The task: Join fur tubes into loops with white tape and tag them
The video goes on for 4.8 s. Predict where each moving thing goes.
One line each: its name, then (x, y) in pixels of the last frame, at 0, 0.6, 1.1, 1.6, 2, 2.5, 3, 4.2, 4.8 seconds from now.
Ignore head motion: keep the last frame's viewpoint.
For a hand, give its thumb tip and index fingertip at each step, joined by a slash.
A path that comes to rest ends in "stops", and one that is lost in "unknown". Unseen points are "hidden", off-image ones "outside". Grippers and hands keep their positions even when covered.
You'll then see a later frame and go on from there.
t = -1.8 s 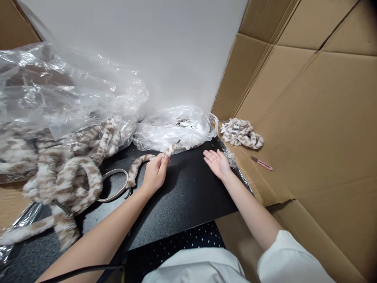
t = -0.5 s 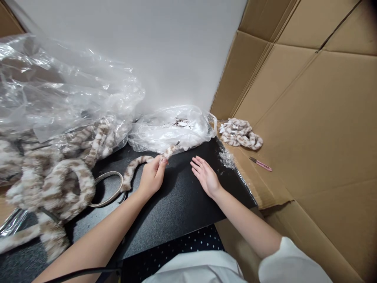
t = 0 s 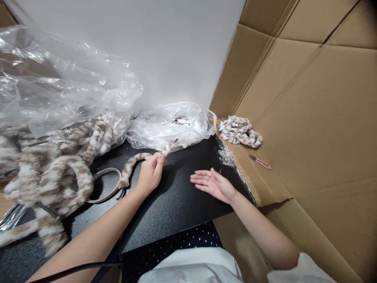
brown and white fur tube: (143, 156) (142, 157) (150, 161) (179, 161) (179, 163) (164, 170) (163, 175) (160, 170) (155, 170)
left hand: (164, 157)/(164, 165) (164, 157)/(165, 165) (178, 168)/(176, 174) (144, 189)/(138, 181) (136, 175)/(136, 178) (101, 190)/(96, 194) (97, 165)/(101, 173) (62, 172)/(65, 175) (41, 172)/(38, 183)
right hand: (209, 166)/(197, 172) (212, 165)/(208, 162) (178, 155)/(177, 159) (210, 139)/(207, 145) (218, 137)/(214, 144) (212, 141)/(212, 148) (206, 142)/(205, 153) (208, 145)/(208, 151) (207, 145)/(210, 153)

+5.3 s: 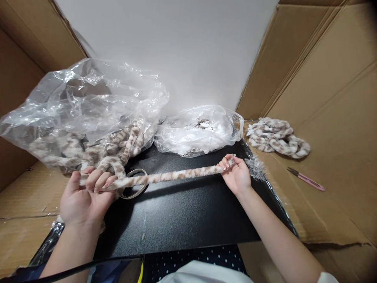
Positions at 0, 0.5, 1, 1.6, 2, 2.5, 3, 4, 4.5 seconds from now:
brown and white fur tube: (171, 176) (169, 179) (180, 180) (183, 173) stops
left hand: (82, 168)/(84, 176) (79, 171)/(81, 182) (218, 171)/(218, 172) (221, 167)/(217, 176) stops
right hand: (232, 156)/(230, 159) (229, 157)/(223, 156) (213, 162)/(205, 159) (218, 163)/(216, 163) (236, 153)/(235, 156) (228, 159)/(229, 163) (227, 160)/(228, 164) (261, 152)/(256, 155) (264, 151)/(259, 155)

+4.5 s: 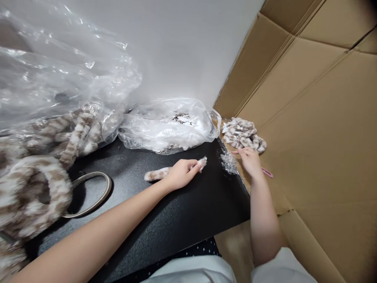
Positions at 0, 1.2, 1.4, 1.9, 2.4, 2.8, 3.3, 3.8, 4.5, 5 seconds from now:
brown and white fur tube: (159, 174) (160, 174) (160, 175) (160, 174) (160, 173) (160, 173) (155, 174) (152, 174) (151, 174) (158, 172)
left hand: (203, 164)/(198, 175) (202, 168)/(199, 177) (203, 167)/(199, 177) (203, 167)/(199, 177) (203, 167)/(199, 177) (203, 168)/(199, 177) (187, 148)/(187, 159) (186, 149)/(183, 160) (186, 150)/(184, 160) (197, 160)/(192, 168)
right hand: (237, 148)/(232, 152) (206, 160)/(206, 164) (220, 154)/(220, 157) (212, 160)/(209, 154) (228, 154)/(227, 155) (205, 166)/(206, 164) (177, 192)/(179, 170) (179, 180)/(185, 158) (192, 165)/(195, 151) (224, 156)/(221, 155)

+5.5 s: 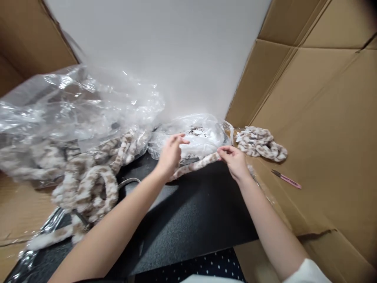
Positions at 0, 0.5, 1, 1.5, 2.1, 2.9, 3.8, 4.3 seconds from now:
brown and white fur tube: (191, 167) (153, 190) (160, 200) (160, 209) (163, 215) (163, 218) (161, 222) (165, 215)
small white tag: hidden hidden hidden (194, 153) (192, 170) (190, 181) (187, 187) hidden
left hand: (182, 140)/(185, 142) (71, 166)/(62, 168) (176, 170)/(173, 171) (184, 177)/(183, 176) (188, 180)/(183, 182) (185, 177)/(182, 179) (191, 187)/(188, 186) (190, 184)/(187, 182)
right hand: (216, 150)/(217, 152) (210, 162)/(208, 163) (192, 141)/(194, 137) (193, 153)/(195, 156) (190, 172)/(192, 175) (195, 172)/(191, 179) (186, 193)/(188, 188) (194, 178)/(197, 178)

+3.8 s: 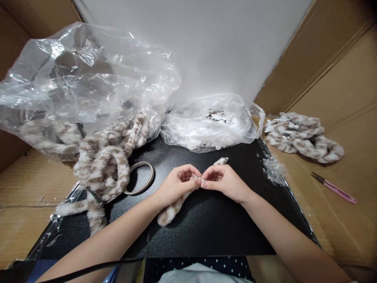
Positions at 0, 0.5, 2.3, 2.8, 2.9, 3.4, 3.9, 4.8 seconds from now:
brown and white fur tube: (168, 215) (173, 207) (181, 217) (189, 197) (189, 200) (192, 196) stops
thin roll of white tape: (138, 178) (138, 178) (149, 165) (197, 169) (199, 168) (195, 166) (196, 168) (192, 162)
small white tag: (200, 181) hidden hidden (172, 152) (180, 162) (183, 165) (183, 161) (177, 153)
left hand: (205, 181)/(201, 179) (203, 177)/(200, 174) (203, 180)/(198, 185) (193, 172)/(196, 168) (195, 174)/(191, 184) (199, 181)/(193, 179) (198, 178)/(187, 186) (192, 166)/(191, 171)
right hand: (199, 188)/(201, 181) (209, 172)/(212, 171) (161, 169)/(159, 172) (210, 166)/(210, 172) (211, 163)/(209, 164) (204, 168)/(206, 167) (207, 182)/(212, 188) (237, 161)/(249, 172)

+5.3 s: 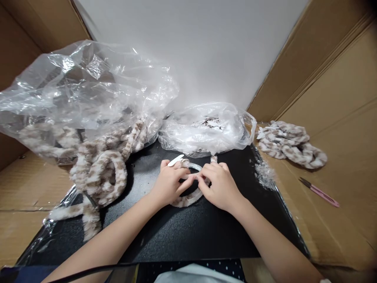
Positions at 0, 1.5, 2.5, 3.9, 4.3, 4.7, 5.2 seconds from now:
brown and white fur tube: (188, 200) (184, 209) (187, 213) (187, 216) (186, 216) (187, 215) (189, 214)
small white tag: (176, 160) (196, 187) hidden hidden hidden hidden hidden
strip of white tape: hidden (224, 198) (204, 201) (219, 186) (215, 190) (234, 182) (206, 201)
left hand: (192, 175)/(187, 182) (190, 183)/(188, 175) (197, 178)/(193, 175) (203, 191)/(194, 188) (206, 193)/(198, 191) (202, 186)/(196, 185) (200, 183)/(203, 174)
right hand: (198, 178)/(200, 184) (210, 180)/(202, 164) (201, 189)/(195, 172) (205, 190)/(200, 182) (202, 193)/(201, 194) (227, 172)/(219, 165) (200, 184)/(200, 175)

